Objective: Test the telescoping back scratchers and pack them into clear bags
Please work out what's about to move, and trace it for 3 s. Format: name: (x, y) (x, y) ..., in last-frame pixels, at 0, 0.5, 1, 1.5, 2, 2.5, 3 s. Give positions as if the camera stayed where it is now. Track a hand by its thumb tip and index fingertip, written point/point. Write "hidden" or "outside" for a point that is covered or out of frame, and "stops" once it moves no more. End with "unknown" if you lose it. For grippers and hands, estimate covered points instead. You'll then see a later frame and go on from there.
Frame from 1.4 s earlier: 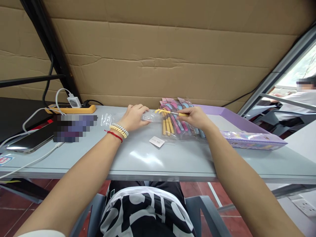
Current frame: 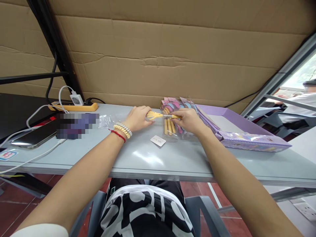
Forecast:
yellow hand-shaped telescoping back scratcher: (167, 116) (166, 116) (161, 119) (154, 122) (149, 121) (146, 118) (141, 123)
left hand: (154, 120)/(151, 115) (150, 122)/(148, 118) (147, 125)/(149, 120) (149, 124)/(150, 121) (150, 125)/(152, 122) (149, 121)/(151, 119) (155, 126)/(158, 125)
right hand: (172, 119)/(170, 118) (174, 118)/(170, 118) (171, 120)/(166, 119) (169, 126)/(167, 123) (162, 124)/(165, 122) (172, 117)/(169, 116) (159, 129)/(163, 122)

